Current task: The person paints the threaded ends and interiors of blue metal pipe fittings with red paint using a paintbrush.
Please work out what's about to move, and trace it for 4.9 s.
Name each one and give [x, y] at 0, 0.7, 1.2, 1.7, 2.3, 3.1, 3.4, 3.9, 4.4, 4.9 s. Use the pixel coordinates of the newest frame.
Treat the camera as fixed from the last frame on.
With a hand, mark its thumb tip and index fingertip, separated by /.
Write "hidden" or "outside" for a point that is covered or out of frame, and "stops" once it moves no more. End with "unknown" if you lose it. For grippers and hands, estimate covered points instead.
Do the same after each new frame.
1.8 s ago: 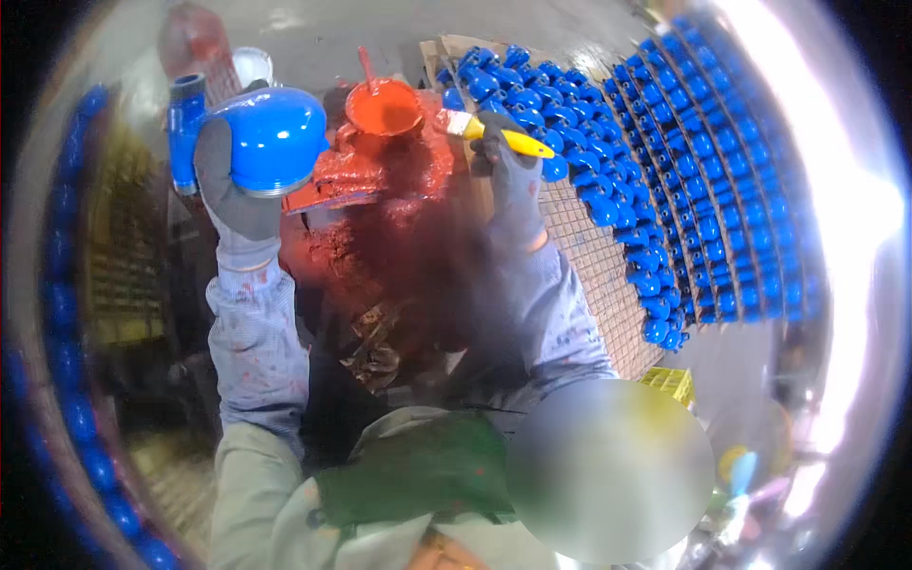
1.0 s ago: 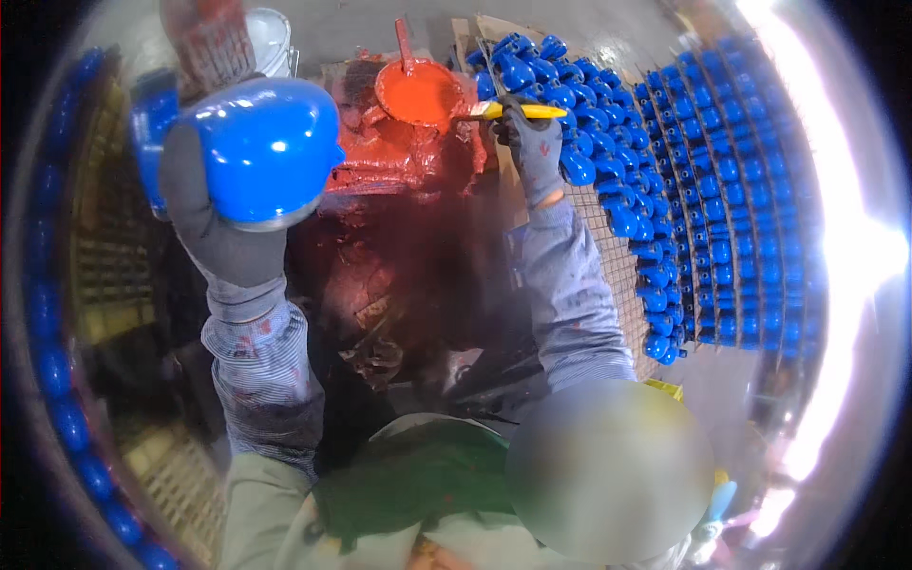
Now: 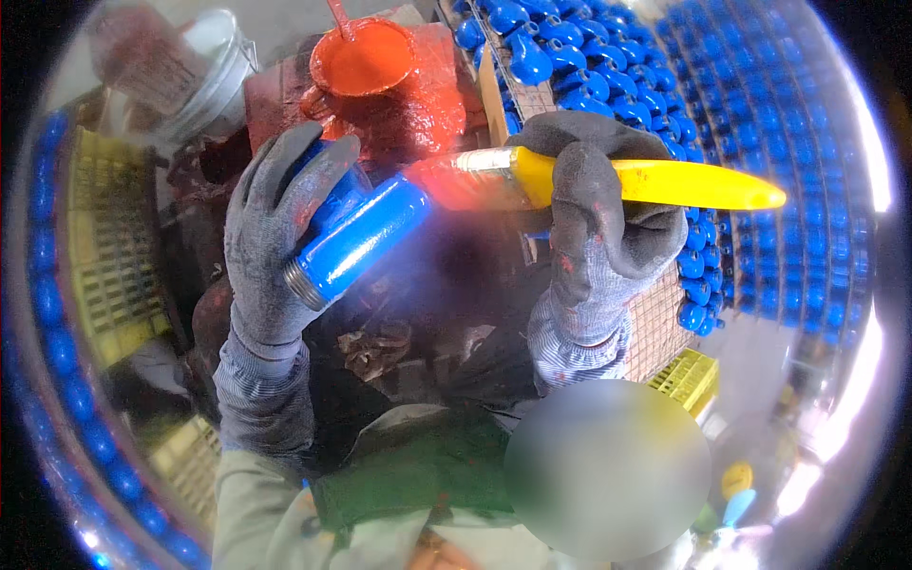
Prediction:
yellow-handled paintbrush: [577, 180] [486, 163] [500, 86] [532, 134] [508, 82] [476, 61] [484, 47] [583, 187] [565, 175] [565, 205]
blue metal pipe fitting: [351, 228] [364, 221] [354, 279] [362, 278] [125, 269] [140, 172] [243, 215] [397, 259] [386, 250] [312, 152]
left hand: [354, 227]/[345, 147] [318, 195]/[370, 162] [297, 196]/[436, 270] [286, 205]/[427, 261] [84, 223]/[157, 118] [111, 208]/[167, 117] [319, 229]/[208, 144] [381, 291]/[371, 220] [380, 242]/[312, 145] [377, 243]/[335, 182]
right hand: [574, 157]/[585, 136] [489, 164]/[474, 124] [546, 76]/[497, 57] [549, 126]/[528, 99] [516, 62]/[505, 47] [479, 51]/[469, 51] [534, 41]/[490, 30] [674, 219]/[620, 166] [615, 156]/[598, 133] [614, 214]/[596, 161]

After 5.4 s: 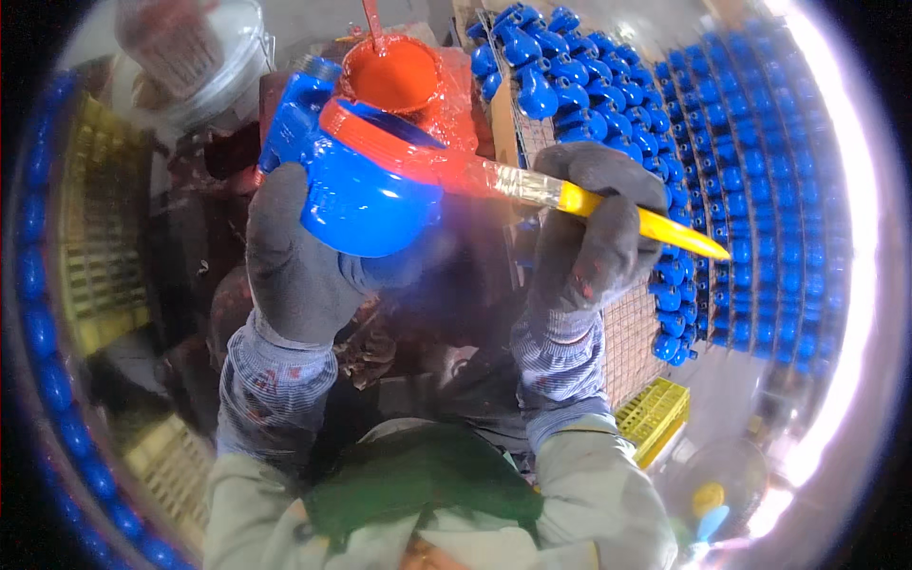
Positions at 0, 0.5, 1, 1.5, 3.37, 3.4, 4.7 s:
yellow-handled paintbrush: [577, 199] [500, 130] [548, 130] [619, 150] [621, 159] [622, 157] [575, 270]
blue metal pipe fitting: [356, 168] [342, 171] [352, 205] [370, 190] [417, 251] [413, 249] [404, 214]
left hand: [299, 178]/[360, 151] [260, 157]/[379, 139] [256, 195]/[345, 168] [406, 269]/[372, 185] [362, 207]/[462, 247] [356, 204]/[453, 239] [414, 242]/[387, 168]
right hand: [606, 200]/[595, 172] [495, 150]/[460, 142] [572, 132]/[540, 108] [666, 153]/[629, 121] [642, 155]/[619, 130] [641, 157]/[621, 131] [576, 266]/[570, 250]

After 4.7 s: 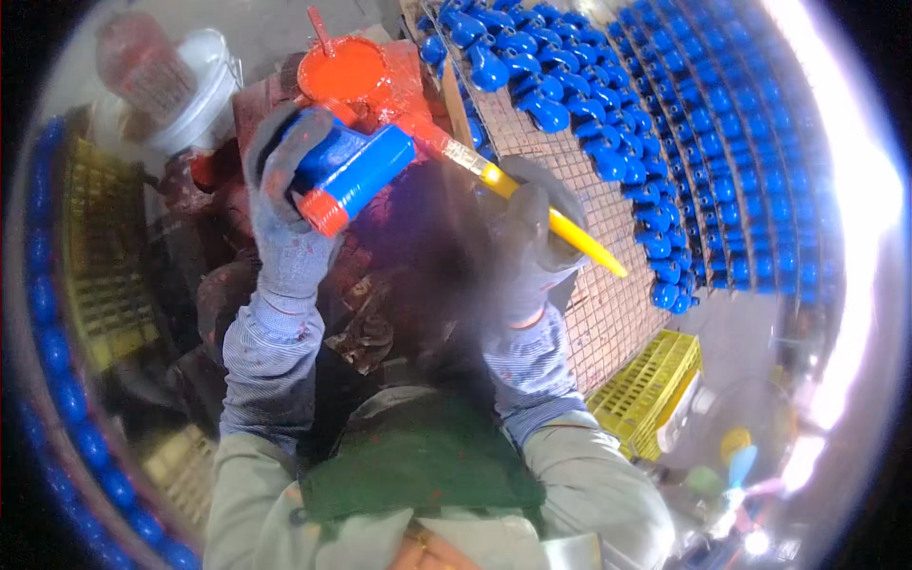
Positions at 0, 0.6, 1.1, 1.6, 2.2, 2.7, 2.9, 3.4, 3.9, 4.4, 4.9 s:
yellow-handled paintbrush: [506, 185] [469, 172] [497, 162] [474, 165] [507, 194] [492, 350] [483, 378] [447, 301] [435, 284] [426, 297] [489, 265]
blue metal pipe fitting: [351, 168] [386, 161] [379, 152] [383, 161] [376, 150] [377, 390] [375, 402] [188, 413] outside outside hidden
left hand: [366, 193]/[329, 131] [377, 171]/[381, 153] [373, 170]/[375, 147] [382, 200]/[355, 155] [388, 202]/[370, 148] [367, 392]/[378, 386] [373, 407]/[371, 400] [224, 459]/[179, 408] unknown
right hand: [504, 181]/[498, 169] [428, 185]/[427, 169] [458, 181]/[460, 160] [471, 175]/[486, 147] [490, 196]/[498, 181] [508, 354]/[499, 340] [489, 379]/[480, 369] [465, 300]/[444, 288] [439, 295]/[428, 265] [431, 310]/[416, 280] [482, 279]/[478, 240]

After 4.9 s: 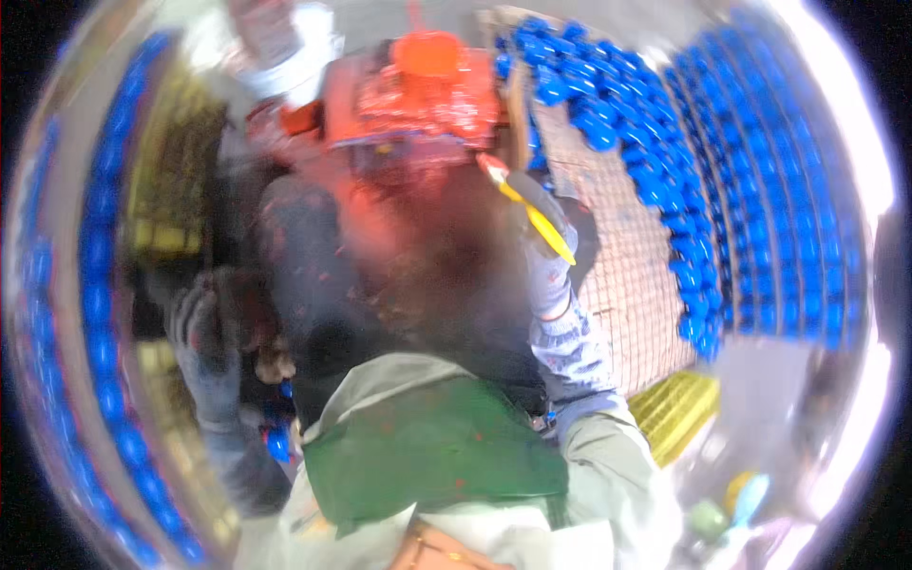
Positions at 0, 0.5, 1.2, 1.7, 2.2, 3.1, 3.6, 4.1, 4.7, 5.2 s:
yellow-handled paintbrush: [524, 207] [610, 145] [617, 137] [623, 37] [486, 59] [537, 61] [532, 78] [489, 81] [505, 59] [533, 59]
blue metal pipe fitting: [596, 131] [596, 131] [574, 154] [437, 83] [258, 84] [398, 125] [415, 134] [417, 122] [409, 122] [418, 123]
left hand: [220, 329]/[202, 300] [311, 258]/[286, 222] [395, 226]/[388, 173] [421, 99]/[424, 44] [225, 81]/[243, 59] [416, 134]/[406, 76] [421, 137]/[422, 83] [399, 97]/[427, 95] [394, 83]/[463, 114] [422, 120]/[426, 112]
right hand: [517, 216]/[519, 186] [586, 139]/[602, 133] [595, 146]/[603, 131] [645, 52]/[620, 23] [484, 57]/[483, 52] [566, 50]/[532, 40] [537, 64]/[541, 59] [485, 91]/[479, 71] [527, 58]/[503, 49] [550, 46]/[537, 43]

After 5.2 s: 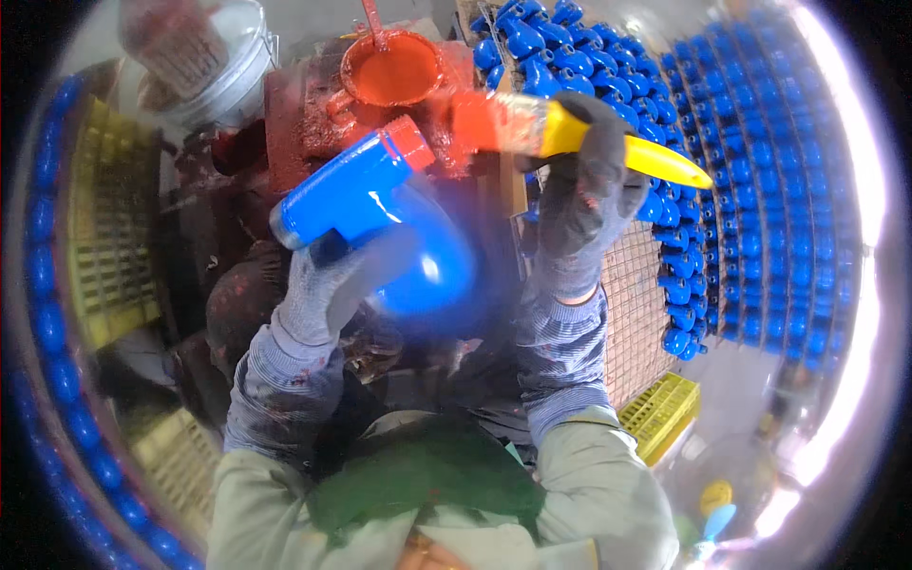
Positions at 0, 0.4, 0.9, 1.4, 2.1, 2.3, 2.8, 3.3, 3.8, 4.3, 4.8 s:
yellow-handled paintbrush: [570, 133] [559, 182] [476, 142] [522, 117] [478, 79] [498, 88] [600, 160] [578, 209] [561, 188] [537, 213] [519, 145]
blue metal pipe fitting: [385, 221] [382, 228] [372, 203] [354, 164] [172, 166] [193, 154] [370, 259] [405, 252] [357, 191] [328, 160] [332, 168]
left hand: [392, 241]/[395, 192] [396, 221]/[380, 157] [319, 161]/[377, 144] [227, 168]/[334, 125] [122, 199]/[166, 116] [151, 191]/[228, 109] [428, 259]/[307, 172] [396, 253]/[358, 183] [405, 264]/[374, 209] [359, 217]/[342, 172] [286, 190]/[318, 153]
right hand: [607, 124]/[575, 95] [632, 172]/[587, 142] [476, 152]/[470, 131] [528, 106]/[506, 88] [478, 74]/[476, 72] [507, 79]/[496, 75] [671, 188]/[612, 124] [656, 232]/[612, 169] [578, 168]/[580, 144] [581, 248]/[549, 196] [537, 140]/[516, 120]

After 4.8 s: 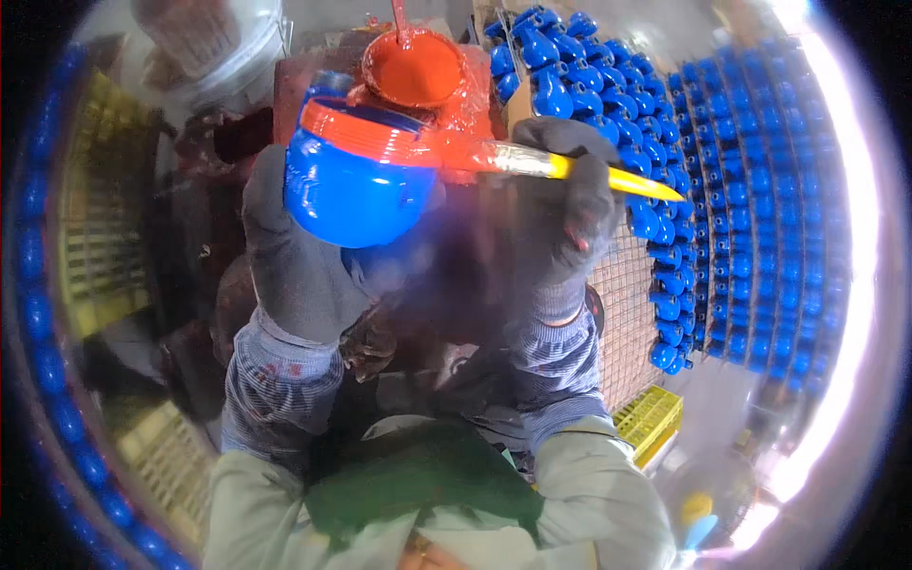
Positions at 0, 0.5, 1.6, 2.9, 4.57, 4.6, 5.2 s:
yellow-handled paintbrush: [556, 167] [484, 129] [619, 184] [565, 121] [532, 221] [532, 218] [545, 199]
blue metal pipe fitting: [356, 168] [348, 182] [413, 218] [401, 262] [431, 190] stops
left hand: [309, 188]/[339, 150] [307, 204]/[396, 187] [441, 283]/[408, 197] [368, 203]/[478, 214] [423, 215]/[412, 174] [424, 213]/[415, 174] [413, 189]/[431, 176]
right hand: [573, 163]/[555, 140] [504, 120]/[462, 108] [637, 170]/[633, 142] [599, 126]/[575, 95] [491, 228]/[486, 212] [490, 226]/[485, 209] [541, 205]/[534, 185]

